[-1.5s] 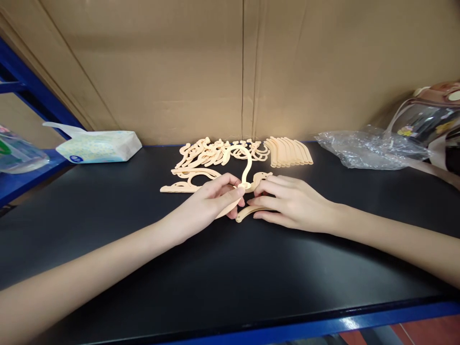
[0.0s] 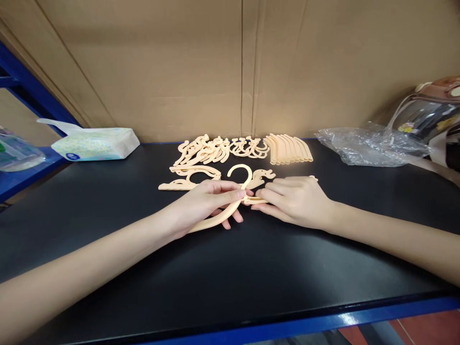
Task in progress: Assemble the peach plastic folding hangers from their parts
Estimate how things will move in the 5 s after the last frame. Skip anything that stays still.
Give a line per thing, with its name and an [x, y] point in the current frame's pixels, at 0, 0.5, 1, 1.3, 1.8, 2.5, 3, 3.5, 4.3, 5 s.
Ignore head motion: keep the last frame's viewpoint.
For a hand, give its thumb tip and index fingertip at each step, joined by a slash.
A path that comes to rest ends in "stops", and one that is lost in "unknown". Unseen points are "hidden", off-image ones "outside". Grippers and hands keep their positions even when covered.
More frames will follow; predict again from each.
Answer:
peach hanger hook with arm: [239, 196] [240, 196] [242, 198] [242, 198] [243, 198] [243, 200] [243, 201] [260, 204] [275, 202] [293, 206]
peach curved hanger arm: [263, 199] [261, 204] [262, 206] [262, 206] [263, 205] [259, 182] [256, 180] [255, 173] [270, 180] [279, 184]
left hand: [250, 192]/[254, 198] [252, 195]/[256, 202] [253, 196]/[250, 216] [253, 197]/[248, 219] [253, 198]/[248, 219] [254, 197]/[248, 215] [251, 198]/[244, 219] [258, 214]/[256, 217] [249, 207]/[251, 202] [248, 204]/[255, 196]
right hand: [254, 206]/[265, 201] [254, 212]/[264, 205] [256, 211]/[267, 210] [256, 211]/[269, 212] [256, 211]/[269, 211] [255, 201]/[265, 189] [254, 202]/[250, 183] [257, 193]/[263, 199] [278, 182]/[267, 184] [286, 185]/[285, 188]

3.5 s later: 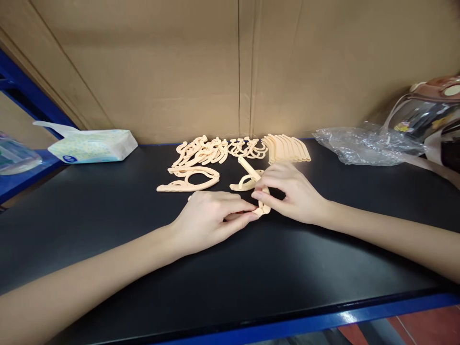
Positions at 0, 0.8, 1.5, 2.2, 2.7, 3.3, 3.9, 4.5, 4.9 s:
peach hanger hook with arm: [259, 204] [274, 202] [291, 206] [298, 204] [298, 204] [298, 204] [288, 203] [268, 194] [268, 197]
peach curved hanger arm: [253, 173] [268, 180] [277, 185] [276, 185] [276, 185] [276, 185] [277, 184] [281, 162] [274, 165]
small peach hanger clip: hidden hidden [253, 183] [250, 186] [245, 188] [249, 202] [246, 203] [238, 193] [238, 198]
left hand: [256, 215]/[254, 217] [248, 207]/[250, 203] [246, 204]/[253, 196] [240, 192]/[243, 192] [231, 195]/[243, 194] [252, 214]/[249, 207] [245, 209]/[240, 213] [240, 197]/[233, 206] [238, 203]/[241, 205]
right hand: [255, 193]/[261, 199] [277, 182]/[266, 185] [284, 185]/[283, 188] [268, 176]/[274, 179] [266, 179]/[270, 182] [259, 202]/[266, 197] [285, 209]/[285, 209] [269, 200]/[270, 196] [266, 201]/[266, 199]

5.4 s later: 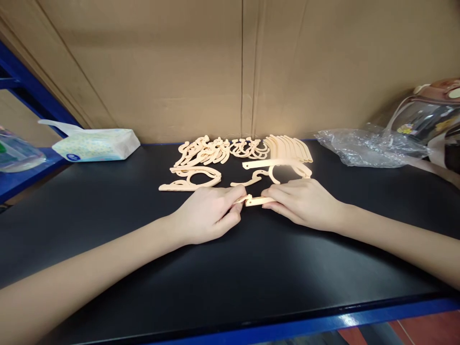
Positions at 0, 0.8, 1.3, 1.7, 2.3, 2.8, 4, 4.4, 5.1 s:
left hand: [239, 206]/[235, 212] [246, 209]/[235, 206] [248, 209]/[232, 208] [248, 210]/[232, 211] [249, 209]/[233, 209] [249, 210]/[230, 213] [250, 214]/[227, 213] stops

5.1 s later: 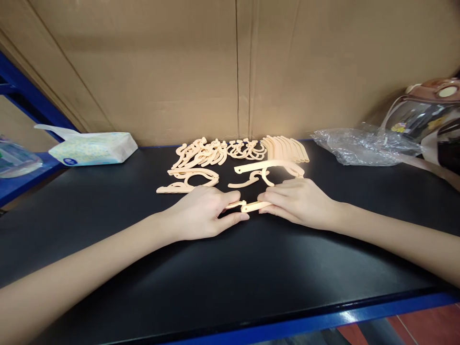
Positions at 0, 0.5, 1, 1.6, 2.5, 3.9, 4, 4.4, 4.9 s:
peach hanger hook with arm: [262, 204] [262, 203] [262, 202] [262, 203] [262, 204] [273, 208] [275, 210] [273, 212] [271, 210]
peach curved hanger arm: [271, 163] [271, 170] [271, 170] [271, 171] [267, 170] [265, 163] stops
small peach hanger clip: [236, 204] [237, 206] [239, 205] [240, 206] hidden [242, 182] [246, 183] [255, 189] [266, 205]
left hand: [246, 216]/[224, 215] [242, 211]/[226, 215] [244, 207]/[232, 213] [244, 210]/[233, 212] [243, 212]/[234, 214] [232, 214]/[248, 215] [233, 213]/[247, 219] [242, 222]/[246, 224] [239, 221]/[249, 221]
right hand: [261, 209]/[263, 205] [261, 209]/[264, 205] [263, 209]/[263, 204] [264, 208]/[265, 206] [262, 221]/[254, 201] [272, 175]/[265, 177] [272, 176]/[265, 178] [271, 179]/[265, 178] [269, 182]/[265, 182]

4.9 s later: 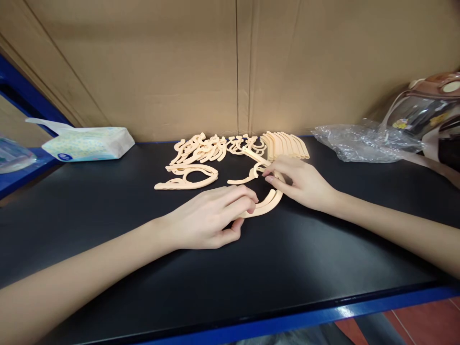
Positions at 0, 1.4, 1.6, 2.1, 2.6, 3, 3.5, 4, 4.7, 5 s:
peach hanger hook with arm: [271, 206] [269, 206] [267, 206] [268, 205] [271, 210] [270, 212] [271, 212] [272, 211] [272, 213] [270, 216]
peach curved hanger arm: [262, 160] [258, 167] [256, 167] [256, 166] [259, 179] [257, 182] stops
small peach hanger clip: [266, 201] hidden hidden hidden [240, 200] [242, 201] [242, 201] [242, 201] [238, 202] [239, 207]
left hand: [239, 218]/[249, 218] [226, 208]/[250, 209] [224, 210]/[250, 210] [224, 213]/[252, 209] [229, 202]/[244, 200] [236, 196]/[236, 200] [237, 196]/[237, 199] [236, 195]/[237, 200] [243, 203]/[238, 203] [252, 225]/[244, 208]
right hand: [269, 178]/[265, 179] [267, 181]/[263, 185] [265, 181]/[261, 184] [266, 182]/[263, 183] [268, 188]/[270, 183] [268, 190]/[269, 185] [268, 191]/[271, 186] [268, 191]/[271, 186] [268, 191]/[272, 186] [267, 191]/[266, 184]

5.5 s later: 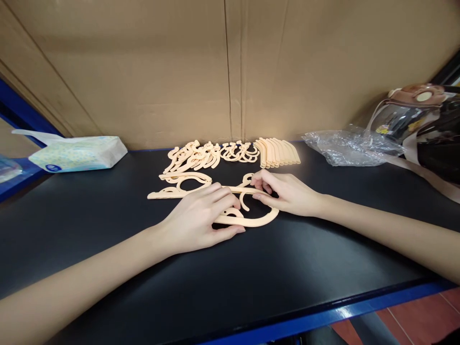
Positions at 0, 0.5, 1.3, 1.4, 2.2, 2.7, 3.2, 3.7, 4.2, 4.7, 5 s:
peach hanger hook with arm: [263, 220] [264, 224] [259, 233] [257, 235] [232, 233] [229, 223] [233, 220] [237, 203] [232, 193] stops
peach curved hanger arm: [251, 191] [256, 198] [283, 209] [283, 214] [256, 237] [248, 229] [248, 227] [242, 218] [243, 208] [243, 205] [243, 204]
small peach hanger clip: [233, 212] [240, 214] [233, 206] [234, 205] [239, 199] [248, 197] [246, 191] [247, 195] [243, 189] [244, 185] [244, 185]
small peach hanger clip: [246, 180] [246, 180] [246, 180] [246, 180] [241, 180] [253, 185] [274, 199] [276, 194] [271, 187] stops
left hand: [243, 226]/[236, 214] [242, 226]/[245, 216] [230, 221]/[239, 221] [231, 218]/[240, 218] [224, 217]/[239, 215] [226, 205]/[244, 205] [246, 237]/[247, 220] [239, 225]/[245, 221] [240, 214]/[237, 219] [239, 211]/[241, 211] [239, 213]/[246, 206]
right hand: [256, 197]/[257, 191] [257, 200]/[252, 193] [271, 203]/[292, 206] [269, 209]/[290, 211] [270, 181]/[254, 178] [275, 187]/[266, 192] [269, 207]/[280, 204] [271, 203]/[278, 204] [269, 193]/[274, 199] [264, 196]/[275, 205] [262, 199]/[272, 205]

